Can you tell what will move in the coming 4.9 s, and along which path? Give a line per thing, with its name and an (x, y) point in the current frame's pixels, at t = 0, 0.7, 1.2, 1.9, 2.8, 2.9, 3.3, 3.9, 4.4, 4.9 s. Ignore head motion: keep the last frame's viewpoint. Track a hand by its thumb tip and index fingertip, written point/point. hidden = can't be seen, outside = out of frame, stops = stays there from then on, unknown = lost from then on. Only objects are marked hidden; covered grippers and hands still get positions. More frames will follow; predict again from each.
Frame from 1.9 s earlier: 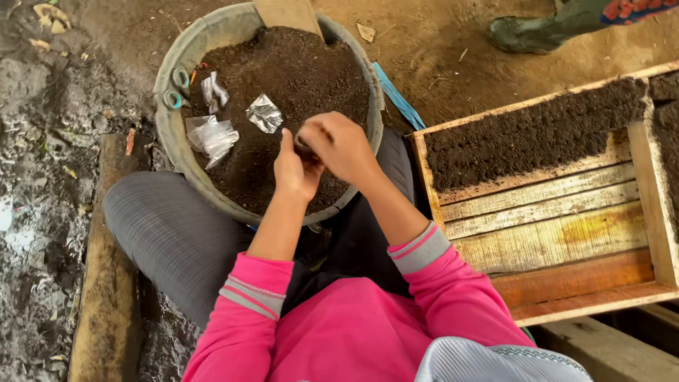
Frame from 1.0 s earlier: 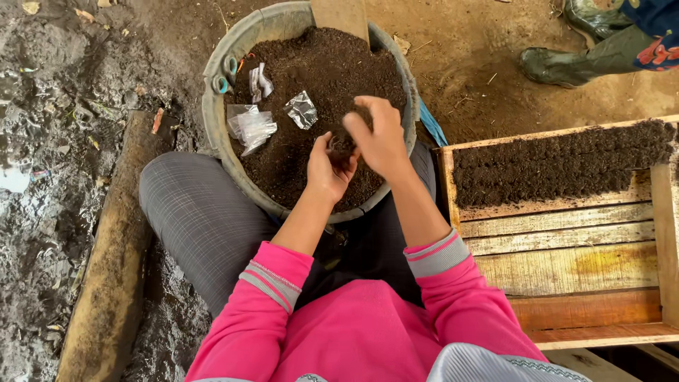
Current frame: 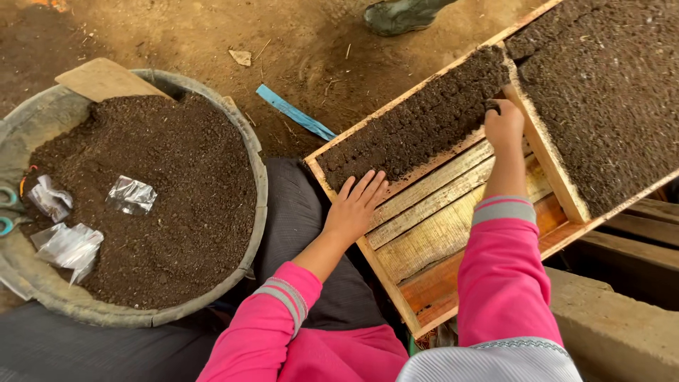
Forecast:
small clear plastic seedling bag: (132, 195) (132, 195) (163, 202) (153, 225) (187, 205) (181, 213) (149, 223) (161, 219) (179, 223) (262, 151)
left hand: (371, 203)/(388, 182) (95, 233)/(53, 215) (132, 226)/(127, 216) (100, 253)/(90, 249) (165, 231)/(160, 220) (158, 235)/(157, 222) (81, 240)/(116, 236) (90, 230)/(146, 229) (121, 225)/(158, 230) (213, 175)/(202, 161)
right hand: (488, 112)/(491, 102) (176, 209)/(160, 186) (145, 217)/(149, 221) (141, 230)/(144, 234) (143, 200)/(135, 193) (159, 222)/(131, 190) (98, 247)/(113, 224) (113, 204)/(114, 222) (101, 214)/(102, 218) (250, 172)/(253, 149)

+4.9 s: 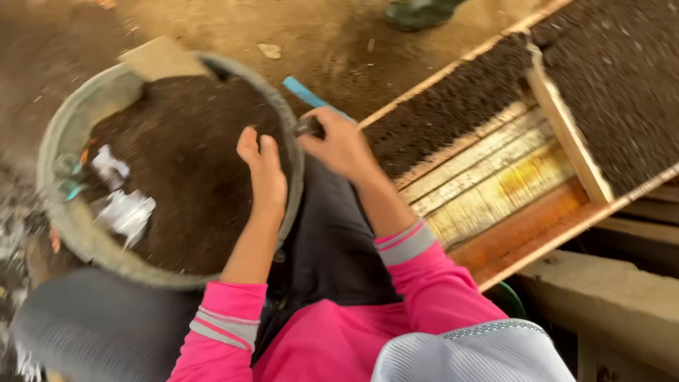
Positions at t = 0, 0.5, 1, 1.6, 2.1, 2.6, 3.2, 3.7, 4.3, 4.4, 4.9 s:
small clear plastic seedling bag: (310, 127) (531, 86) hidden hidden hidden hidden hidden hidden hidden hidden hidden
small clear plastic seedling bag: hidden hidden hidden hidden (128, 193) (161, 191) (209, 182) (186, 197) (195, 209) (205, 203) (228, 201)
left hand: (272, 143)/(259, 133) (404, 181)/(426, 158) (374, 169)/(380, 139) (127, 196)/(124, 197) (124, 193)/(125, 197) (145, 199)/(143, 197) (212, 198)/(208, 187) (147, 200)/(177, 192) (159, 199)/(203, 201) (175, 195)/(218, 200) (201, 192)/(234, 197)
right hand: (306, 141)/(308, 120) (527, 88)/(532, 81) (501, 80)/(509, 63) (182, 192)/(199, 189) (145, 203)/(151, 190) (190, 192)/(209, 188) (196, 171)/(189, 167) (175, 210)/(171, 183) (214, 189)/(221, 205) (211, 166)/(209, 183) (196, 168)/(199, 185)

